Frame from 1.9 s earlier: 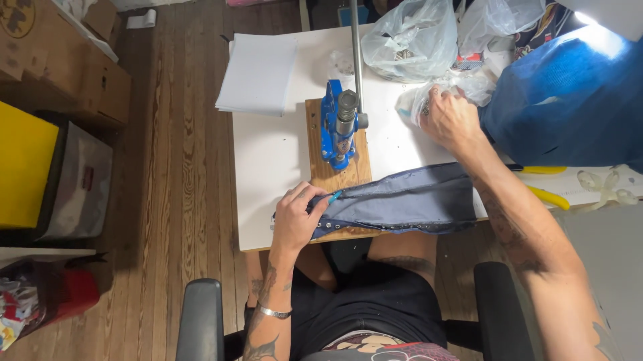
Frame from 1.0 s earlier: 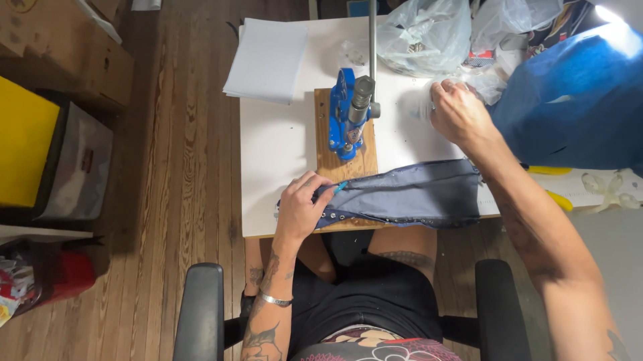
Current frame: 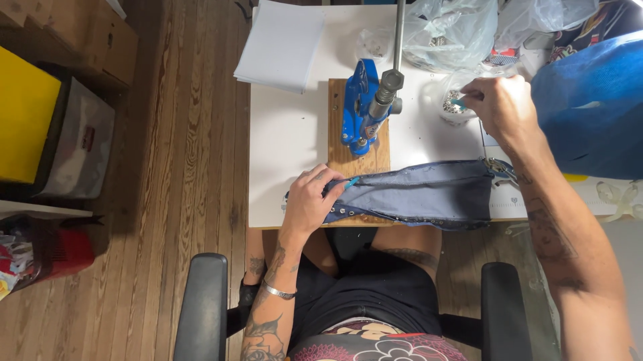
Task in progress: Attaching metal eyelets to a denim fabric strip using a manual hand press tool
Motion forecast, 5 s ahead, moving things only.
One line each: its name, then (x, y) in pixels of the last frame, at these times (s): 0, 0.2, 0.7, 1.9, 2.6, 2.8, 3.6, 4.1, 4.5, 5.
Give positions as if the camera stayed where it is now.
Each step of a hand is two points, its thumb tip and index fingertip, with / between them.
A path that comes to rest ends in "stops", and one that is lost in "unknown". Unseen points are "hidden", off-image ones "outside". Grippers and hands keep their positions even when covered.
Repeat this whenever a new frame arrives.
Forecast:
blue denim fabric strip: (406, 195) (406, 195) (408, 196) (393, 204) (387, 173) (381, 162) (379, 169) (386, 172) (400, 167) (397, 162)
left hand: (346, 182)/(339, 182) (346, 182)/(340, 182) (347, 182)/(343, 181) (353, 179)/(352, 177) (353, 143)/(352, 149) (349, 139)/(348, 145) (346, 142)/(344, 136) (375, 139)/(370, 136) (375, 145)/(366, 135) (372, 146)/(364, 135)
right hand: (466, 99)/(464, 91) (466, 96)/(466, 89) (429, 119)/(428, 115) (378, 176)/(379, 167) (384, 139)/(385, 146) (379, 131)/(381, 137) (375, 137)/(380, 137) (383, 143)/(384, 141) (417, 106)/(420, 108) (397, 99)/(397, 98)

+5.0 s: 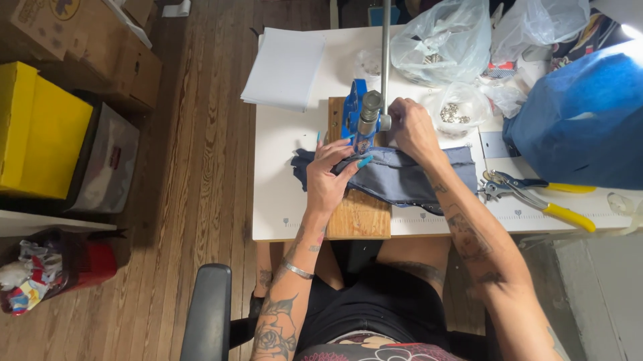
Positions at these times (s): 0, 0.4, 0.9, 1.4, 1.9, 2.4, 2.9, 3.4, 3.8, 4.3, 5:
blue denim fabric strip: (388, 176) (387, 178) (386, 178) (388, 178) (388, 179) (387, 178) (387, 178) (387, 179) (374, 183) stops
right hand: (392, 115)/(392, 114) (397, 110)/(397, 112) (414, 98)/(399, 103) (394, 120)/(397, 116) (393, 130)/(396, 124) (408, 113)/(401, 117) (402, 120)/(404, 121) (390, 141)/(389, 138) (362, 157)/(363, 157) (362, 154)/(364, 154) (360, 160)/(359, 157)

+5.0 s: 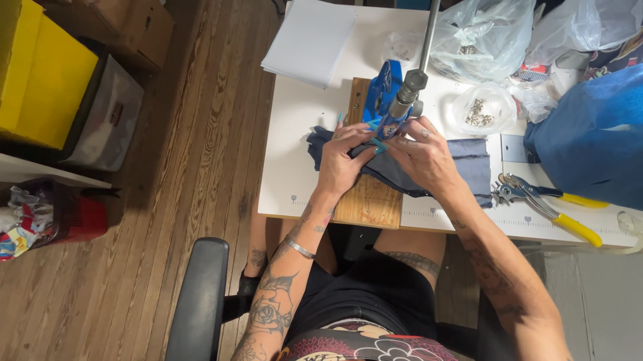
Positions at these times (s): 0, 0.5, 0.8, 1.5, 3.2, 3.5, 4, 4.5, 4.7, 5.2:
blue denim fabric strip: (390, 170) (390, 171) (390, 172) (387, 168) (402, 167) (400, 169) (403, 165) (405, 168) (408, 170) (395, 166)
metal lever of the blue hand press: (430, 35) (430, 35) (430, 35) (430, 35) (431, 73) (402, 127) (401, 146) (436, 24) (434, 48) (434, 48)
left hand: (379, 145)/(377, 133) (379, 145)/(377, 132) (378, 145)/(377, 133) (379, 144)/(375, 139) (375, 150)/(375, 136) (374, 150)/(375, 135) (377, 149)/(378, 134) (377, 153)/(378, 139) (377, 154)/(376, 134) (364, 131)/(361, 122)
right hand: (383, 143)/(382, 139) (382, 141)/(382, 137) (382, 142)/(384, 137) (380, 140)/(386, 136) (539, 17)/(527, 64) (520, 149)/(491, 184) (448, 236)/(432, 246) outside/(437, 2) (445, 70)/(439, 72) (403, 134)/(409, 137)

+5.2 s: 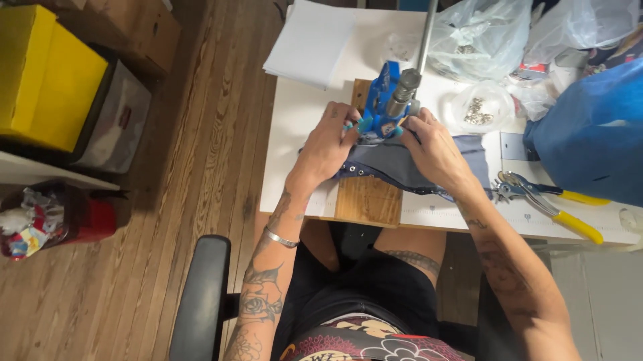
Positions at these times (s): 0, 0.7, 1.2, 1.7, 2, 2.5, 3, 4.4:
blue denim fabric strip: (392, 162) (391, 181) (394, 184) (390, 189) (390, 189) (388, 190) (389, 190) (392, 180)
left hand: (361, 128)/(358, 119) (363, 140)/(359, 160) (356, 158)/(348, 167) (354, 159)/(342, 170) (354, 159)/(341, 170) (352, 158)/(340, 172) (355, 161)/(346, 171) (374, 143)/(370, 154)
right hand: (400, 131)/(406, 134) (405, 156)/(406, 159) (498, 136)/(479, 133) (473, 108)/(484, 105) (475, 106)/(478, 104) (504, 65)/(521, 54) (378, 139)/(384, 136) (400, 146)/(404, 161)

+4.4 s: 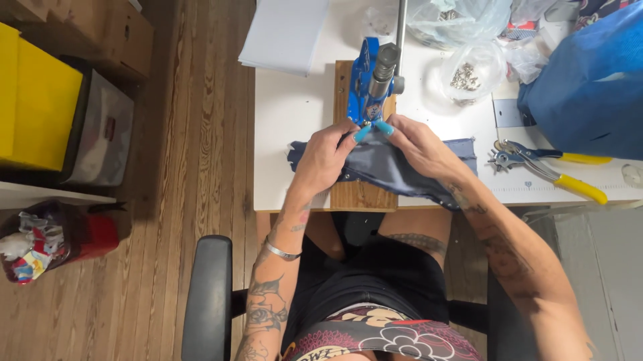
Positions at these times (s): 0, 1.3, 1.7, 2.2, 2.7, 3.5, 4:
blue denim fabric strip: (384, 164) (377, 151) (378, 150) (382, 151) (384, 153) (391, 151) (390, 151)
left hand: (360, 129)/(358, 141) (355, 120)/(352, 129) (353, 125)/(367, 113) (370, 124)/(367, 98) (379, 118)/(377, 113) (375, 124)/(366, 114) (370, 123)/(365, 113)
right hand: (389, 128)/(394, 143) (380, 120)/(383, 128) (379, 119)/(382, 129) (381, 118)/(382, 130) (383, 118)/(387, 134) (408, 93)/(408, 84) (408, 97)/(408, 103)

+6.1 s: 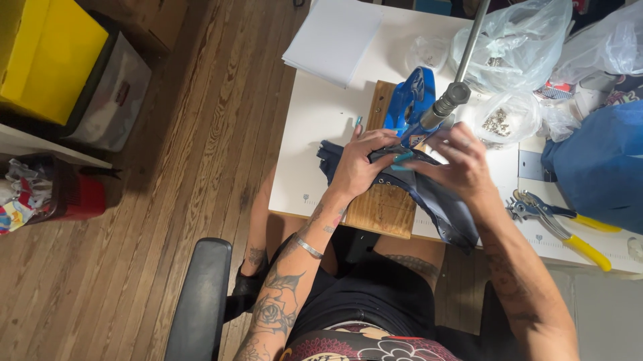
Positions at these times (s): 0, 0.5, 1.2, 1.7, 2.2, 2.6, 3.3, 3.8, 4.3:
blue denim fabric strip: (414, 187) (421, 179) (419, 181) (421, 178) (421, 178) (425, 187) (417, 185) (414, 181) (408, 201)
metal lever of the blue hand press: (472, 40) (479, 63) (493, 117) (458, 150) (452, 171) (493, 57) (489, 53) stops
left hand: (399, 156)/(402, 141) (398, 157)/(401, 145) (398, 157)/(401, 144) (399, 155)/(403, 141) (401, 154)/(406, 141) (402, 159)/(402, 145) (401, 128)/(393, 108) (398, 137)/(388, 146) (393, 164)/(388, 166)

